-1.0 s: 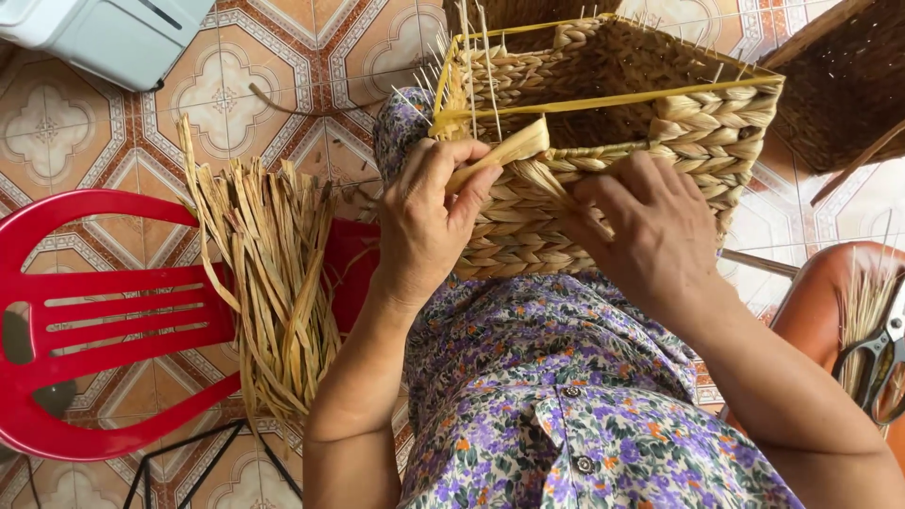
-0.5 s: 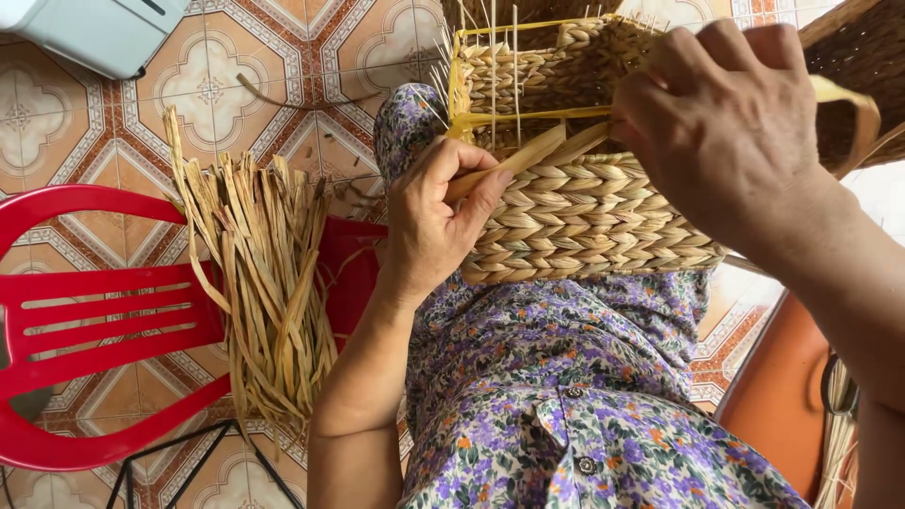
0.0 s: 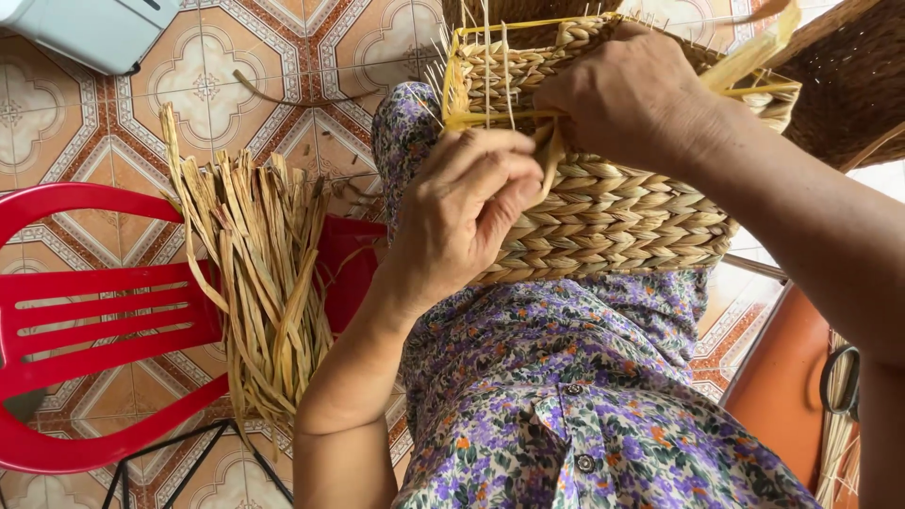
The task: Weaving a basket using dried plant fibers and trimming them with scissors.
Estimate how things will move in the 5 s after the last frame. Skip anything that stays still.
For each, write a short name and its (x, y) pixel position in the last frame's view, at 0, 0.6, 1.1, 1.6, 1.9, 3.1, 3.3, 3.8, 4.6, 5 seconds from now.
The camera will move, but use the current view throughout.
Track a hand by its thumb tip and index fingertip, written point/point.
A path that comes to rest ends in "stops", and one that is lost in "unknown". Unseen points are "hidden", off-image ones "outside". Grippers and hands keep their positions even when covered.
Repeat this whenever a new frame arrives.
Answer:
woven rectangular basket: (605, 167) (613, 172) (623, 171) (618, 168) (628, 172) (615, 160) (615, 159) (616, 161) (622, 162) (627, 160)
dried plant fiber strand: (547, 170) (552, 196) (552, 196) (552, 196) (552, 196) (552, 196) (552, 196) (408, 204) (334, 167) (377, 206)
dried plant fiber strand: (735, 68) (806, 76) (668, 148) (571, 138) (682, 154) (417, 204) (483, 171) (483, 171) (386, 241) (388, 260)
left hand: (541, 185)/(529, 180) (522, 152)/(512, 143) (530, 156)/(525, 132) (517, 181)/(501, 163) (509, 178)/(498, 159) (329, 263)/(338, 218) (503, 297)/(477, 206) (415, 215)/(442, 223) (524, 152)/(517, 154) (510, 157)/(521, 153)
right hand: (559, 121)/(574, 114) (560, 141)/(499, 93) (534, 126)/(520, 112) (608, 152)/(602, 126) (628, 128)/(593, 89) (620, 106)/(613, 87) (610, 100)/(605, 81) (545, 168)/(536, 137) (553, 136)/(557, 115) (543, 128)/(552, 120)

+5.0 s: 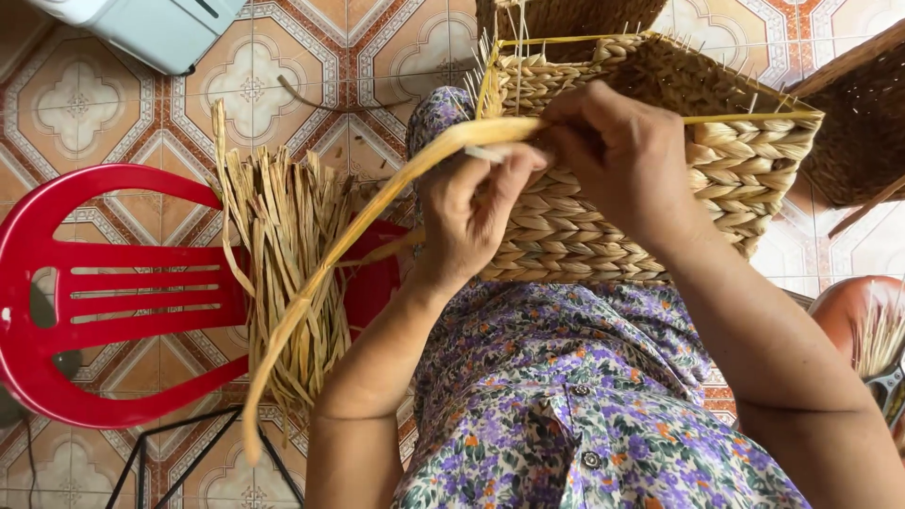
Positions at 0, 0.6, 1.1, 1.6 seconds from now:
dried plant fiber strand: (389, 191) (461, 158) (488, 157) (441, 156)
dried plant fiber strand: (396, 245) (461, 214) (467, 198) (430, 193)
left hand: (518, 154)/(529, 151) (455, 161)/(441, 157) (494, 205)/(467, 186) (408, 213)/(404, 196)
right hand: (551, 129)/(560, 122) (553, 135)/(564, 127) (583, 172)/(602, 153) (522, 181)/(517, 149)

